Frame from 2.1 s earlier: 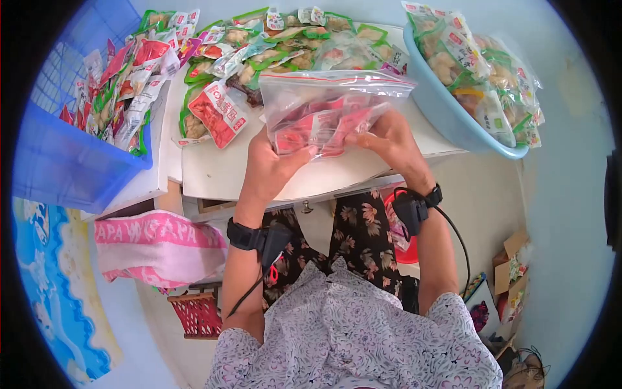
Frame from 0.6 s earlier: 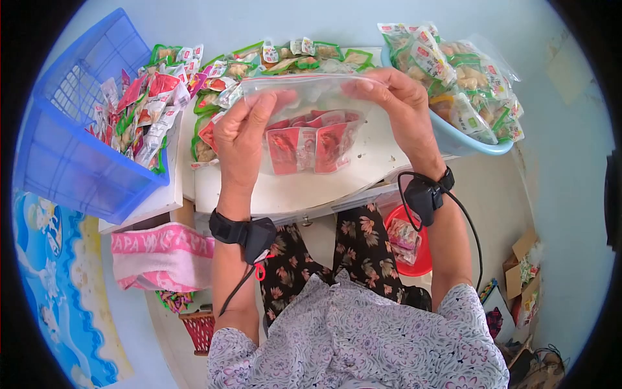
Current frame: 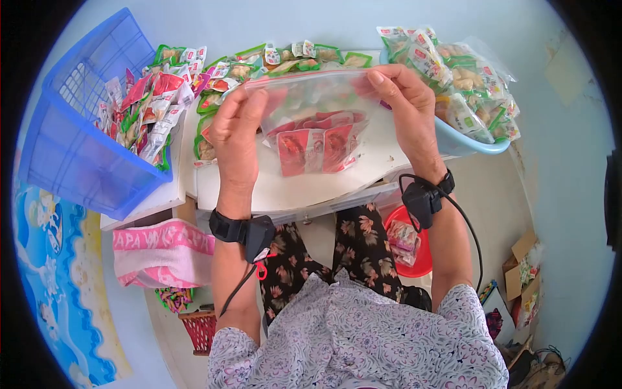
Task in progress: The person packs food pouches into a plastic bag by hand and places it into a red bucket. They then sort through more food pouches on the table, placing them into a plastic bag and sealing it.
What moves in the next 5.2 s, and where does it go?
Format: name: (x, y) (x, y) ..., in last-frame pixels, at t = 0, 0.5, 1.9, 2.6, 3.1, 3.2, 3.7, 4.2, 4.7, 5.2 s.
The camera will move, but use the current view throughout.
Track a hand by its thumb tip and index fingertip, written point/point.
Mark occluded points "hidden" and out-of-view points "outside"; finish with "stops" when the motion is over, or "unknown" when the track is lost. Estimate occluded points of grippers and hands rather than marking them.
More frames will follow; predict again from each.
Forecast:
clear zip bag of red pouches: (314, 131) (317, 136) (317, 152) (451, 212) (438, 234) (425, 237) (422, 229) (410, 231) stops
left hand: (259, 96)/(268, 88) (276, 109)/(289, 104) (311, 169)/(304, 132) (366, 169)/(358, 136) (334, 162)/(329, 148) (337, 164)/(333, 150) (366, 169)/(349, 156) (352, 168)/(345, 154) (354, 171)/(355, 156) (349, 189)/(352, 175)
right hand: (374, 76)/(365, 76) (353, 109)/(344, 112) (336, 154)/(331, 135) (468, 213)/(464, 209) (444, 239)/(441, 242) (431, 241)/(426, 244) (423, 230)/(419, 235) (401, 231)/(400, 230) (417, 201)/(414, 199) (413, 196)/(411, 190)

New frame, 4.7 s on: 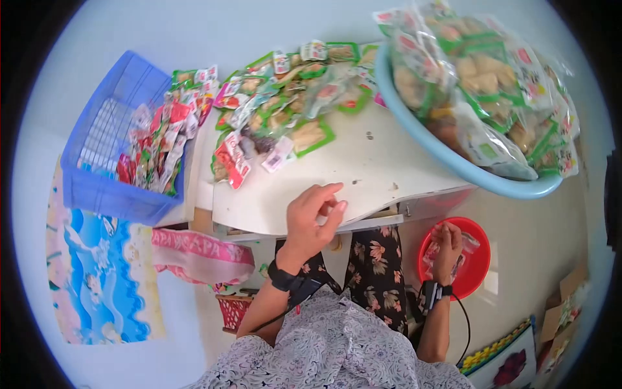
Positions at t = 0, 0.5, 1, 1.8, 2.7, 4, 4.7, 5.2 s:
white wooden desk drawer: (332, 231) (332, 231) (332, 231) (309, 233) (305, 253) (294, 256) stops
clear zip bag with red seal: hidden hidden hidden hidden (256, 242) (141, 225) (297, 209) (281, 214)
left hand: (340, 204)/(341, 187) (325, 227)/(329, 213) (248, 254)/(246, 246) (237, 239)/(231, 231) (253, 252)/(244, 243) (160, 277)/(160, 266) (231, 230)/(230, 205) (232, 224)/(236, 228)
right hand: (447, 228)/(444, 225) (410, 240)/(410, 232) (336, 238)/(329, 232) (381, 216)/(383, 212) (387, 233)/(388, 236) (252, 253)/(252, 241) (345, 207)/(336, 207) (344, 205)/(340, 210)

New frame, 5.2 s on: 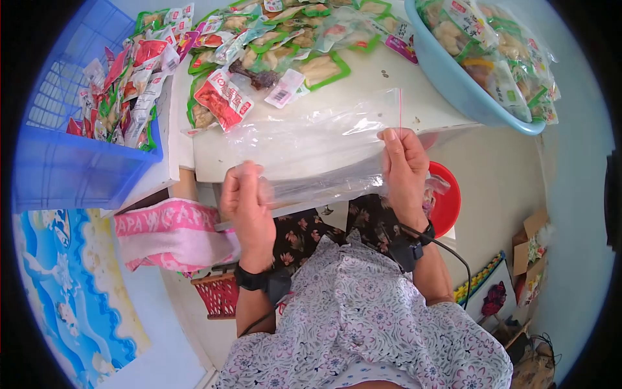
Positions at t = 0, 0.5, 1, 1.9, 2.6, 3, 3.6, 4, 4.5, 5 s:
clear zip bag with red seal: (316, 148) (302, 142) (259, 137) (262, 137) (264, 136) (258, 137) (258, 137) (253, 135) (259, 134) (261, 135)
left hand: (249, 169)/(253, 174) (220, 172)/(208, 160) (311, 130)/(311, 134) (305, 143)/(302, 126) (310, 148)/(311, 139) (312, 138)/(312, 139) (305, 138)/(311, 140) (297, 130)/(300, 134) (296, 135)/(302, 136) (304, 138)/(307, 140)
right hand: (389, 132)/(380, 139) (367, 130)/(366, 131) (324, 126)/(320, 127) (318, 140)/(320, 134) (334, 133)/(335, 133) (327, 148)/(322, 139) (315, 135)/(316, 132) (310, 153)/(311, 138) (309, 147)/(315, 133) (319, 142)/(321, 140)

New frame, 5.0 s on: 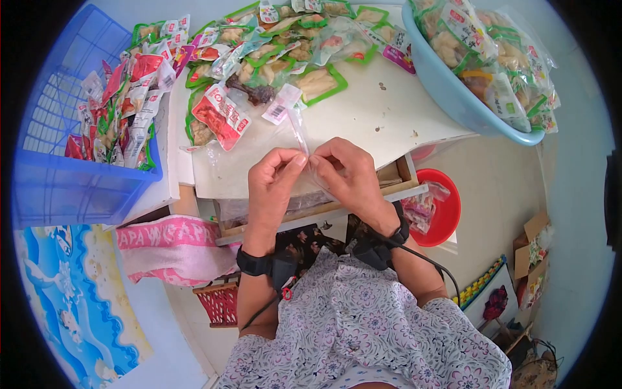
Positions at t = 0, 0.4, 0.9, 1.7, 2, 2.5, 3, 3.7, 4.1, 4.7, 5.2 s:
pale blue pouch in clear wrap: (335, 43) (335, 43) (335, 43) (335, 43) (335, 43) (335, 43) (335, 43) (335, 43) (337, 41) (338, 46) (353, 76)
left hand: (301, 157)/(305, 158) (304, 158)/(306, 156) (308, 161)/(308, 161) (302, 165)/(293, 160) (289, 166)/(290, 164) (303, 164)/(296, 160) (294, 165)/(300, 157) (298, 174)/(299, 160) (301, 176)/(300, 162) (303, 176)/(304, 163) (301, 172)/(306, 163)
right hand: (316, 161)/(318, 158) (320, 155)/(325, 156) (321, 155)/(327, 154) (313, 158)/(318, 151) (325, 147)/(330, 132) (314, 164)/(318, 107) (336, 141)/(324, 114) (338, 84)/(336, 76) (355, 49)/(355, 28) (363, 58)/(355, 35) (382, 116)/(375, 105)

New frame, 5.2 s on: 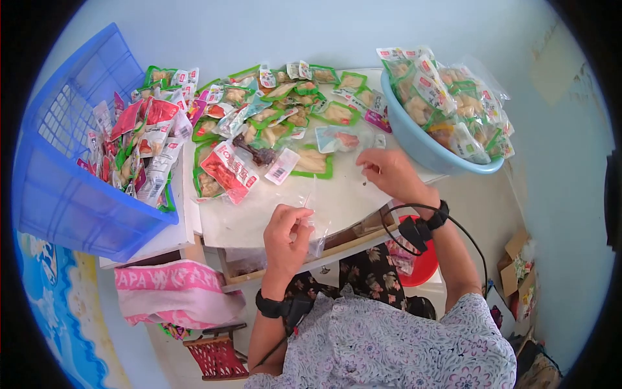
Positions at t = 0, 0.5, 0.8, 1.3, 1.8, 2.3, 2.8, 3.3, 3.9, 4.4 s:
clear zip bag with red seal: (269, 210) (275, 207) (273, 204) (270, 203) (271, 200) (263, 208) (256, 212) (257, 212) (263, 211) (254, 224)
pale blue pouch in clear wrap: (344, 140) (353, 157) (354, 157) (354, 157) (351, 161) (367, 136) stops
red and white snack pouch: (228, 171) (228, 171) (228, 171) (228, 171) (228, 171) (228, 171) (228, 171) (235, 170) (345, 112) (343, 116)
right hand: (369, 172)/(363, 163) (375, 175)/(374, 159) (355, 201)/(353, 188) (346, 199)/(341, 169) (359, 174)/(358, 152) (370, 147)/(379, 144) (281, 173)/(277, 154) (248, 177)/(239, 157) (348, 125)/(346, 111) (239, 211)/(223, 208)

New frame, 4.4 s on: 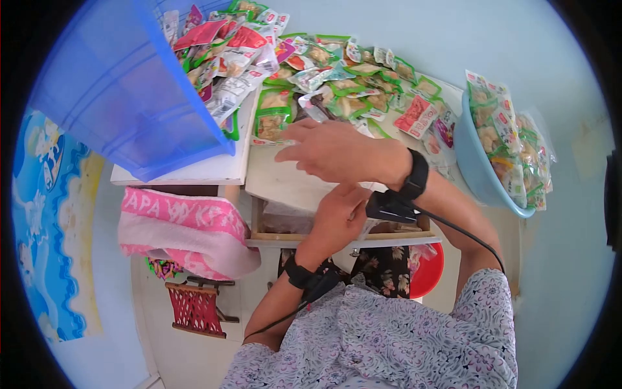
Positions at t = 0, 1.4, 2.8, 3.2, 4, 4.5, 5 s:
clear zip bag with red seal: (313, 185) (372, 192) (402, 192) (390, 198) (357, 182) (351, 182) (348, 186)
green-edged pouch of pale food: (271, 125) (432, 205) (411, 203) (365, 200) (347, 182) (345, 182) (331, 186)
left hand: (362, 206)/(369, 196) (398, 199)/(393, 199) (419, 198)/(419, 193) (424, 200)/(424, 196) (414, 185)/(414, 175) (304, 195)/(287, 173) (326, 195)/(302, 158)
right hand: (304, 166)/(288, 158) (449, 213)/(454, 211) (428, 219)/(427, 209) (408, 219)/(405, 204) (391, 197)/(390, 189) (383, 197)/(382, 187) (378, 204)/(364, 201)

